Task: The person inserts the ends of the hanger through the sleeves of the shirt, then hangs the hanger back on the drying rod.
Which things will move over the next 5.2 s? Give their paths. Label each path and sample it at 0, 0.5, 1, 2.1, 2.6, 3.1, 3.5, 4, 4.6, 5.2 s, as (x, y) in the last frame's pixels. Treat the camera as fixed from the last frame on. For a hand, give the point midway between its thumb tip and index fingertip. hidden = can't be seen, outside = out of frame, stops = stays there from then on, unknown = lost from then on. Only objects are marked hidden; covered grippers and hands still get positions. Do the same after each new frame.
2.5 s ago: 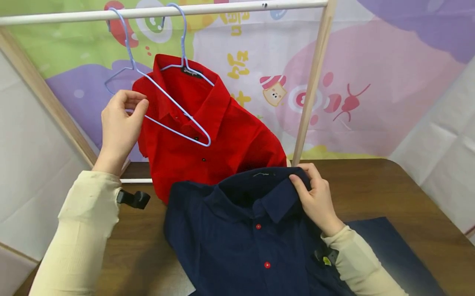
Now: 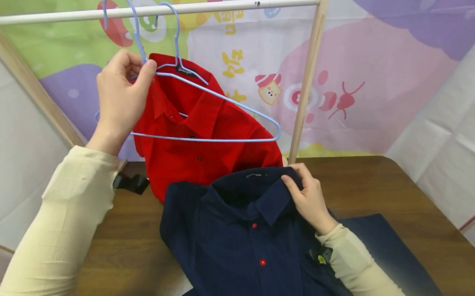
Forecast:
light blue wire hanger: (156, 95) (176, 135) (199, 128) (236, 153) (231, 161) (223, 168) (215, 175) (204, 174) (198, 176) (216, 185)
left hand: (151, 71) (172, 114) (174, 114) (223, 135) (224, 140) (222, 141) (218, 145) (206, 145) (199, 149) (223, 164)
right hand: (279, 172) (279, 172) (277, 174) (285, 169) (293, 171) (302, 169) (318, 163) (326, 158) (332, 152) (306, 161)

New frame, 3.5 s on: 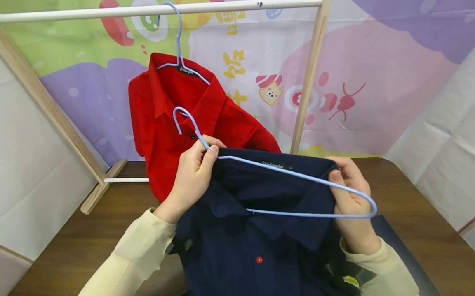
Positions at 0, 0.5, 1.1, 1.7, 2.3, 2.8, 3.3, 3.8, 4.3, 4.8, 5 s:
navy shirt with red buttons: (258, 242) (254, 238) (250, 236) (250, 239) (248, 245) (253, 244) (256, 244) (258, 245) (258, 246) (263, 246) (263, 246)
light blue wire hanger: (216, 174) (204, 174) (199, 175) (217, 184) (235, 193) (245, 190) (261, 185) (271, 177) (276, 176) (271, 180) (264, 177)
left hand: (219, 145) (207, 144) (199, 149) (223, 164) (242, 176) (218, 161) (215, 182) (209, 176) (200, 175) (225, 186) (221, 179)
right hand: (319, 164) (327, 159) (333, 153) (307, 162) (274, 187) (285, 181) (296, 173) (303, 162) (306, 158) (301, 160) (298, 165)

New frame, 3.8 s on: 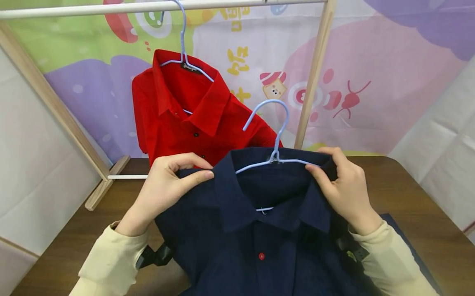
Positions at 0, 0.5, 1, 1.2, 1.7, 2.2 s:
light blue wire hanger: (275, 175) (280, 174) (274, 177) (268, 175) (262, 172) hidden
left hand: (213, 173) (204, 172) (228, 183) (225, 176) (216, 176) unknown

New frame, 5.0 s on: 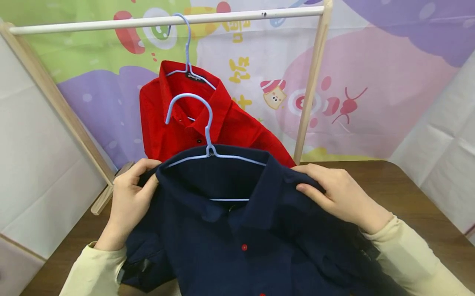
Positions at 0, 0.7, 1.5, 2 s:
navy shirt with red buttons: hidden (231, 233) (212, 207) (201, 196)
light blue wire hanger: hidden (195, 156) (184, 113) (172, 95)

